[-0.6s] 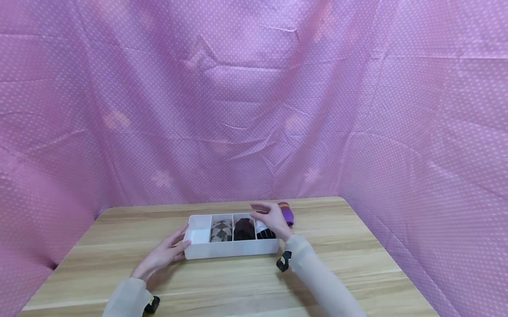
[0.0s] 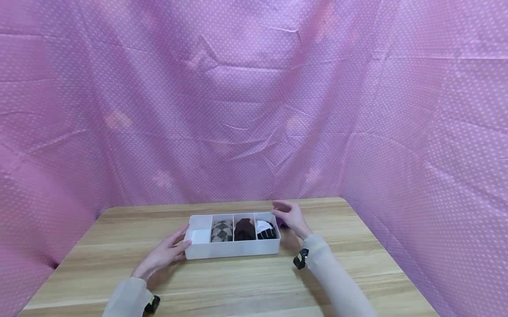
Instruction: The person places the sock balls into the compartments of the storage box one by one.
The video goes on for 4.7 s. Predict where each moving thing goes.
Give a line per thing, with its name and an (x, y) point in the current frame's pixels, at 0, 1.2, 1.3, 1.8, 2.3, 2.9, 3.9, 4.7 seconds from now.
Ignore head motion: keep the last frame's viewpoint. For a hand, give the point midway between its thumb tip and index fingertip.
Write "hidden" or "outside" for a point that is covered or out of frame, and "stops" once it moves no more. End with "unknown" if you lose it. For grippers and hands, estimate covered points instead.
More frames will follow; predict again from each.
purple sock ball with orange stripe: (283, 217) (284, 216) (285, 216) (285, 221) (285, 222) (286, 219) (275, 214) (250, 218)
right hand: (269, 207) (276, 208) (275, 209) (277, 213) (277, 215) (279, 210) (268, 204) (244, 209)

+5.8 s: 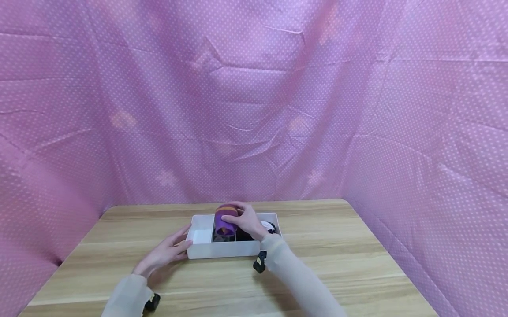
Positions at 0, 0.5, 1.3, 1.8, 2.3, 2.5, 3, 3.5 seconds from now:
purple sock ball with orange stripe: (226, 220) (217, 221) (206, 223) (202, 229) (201, 231) (201, 234) stops
right hand: (220, 211) (211, 211) (201, 213) (194, 220) (194, 223) (193, 225) stops

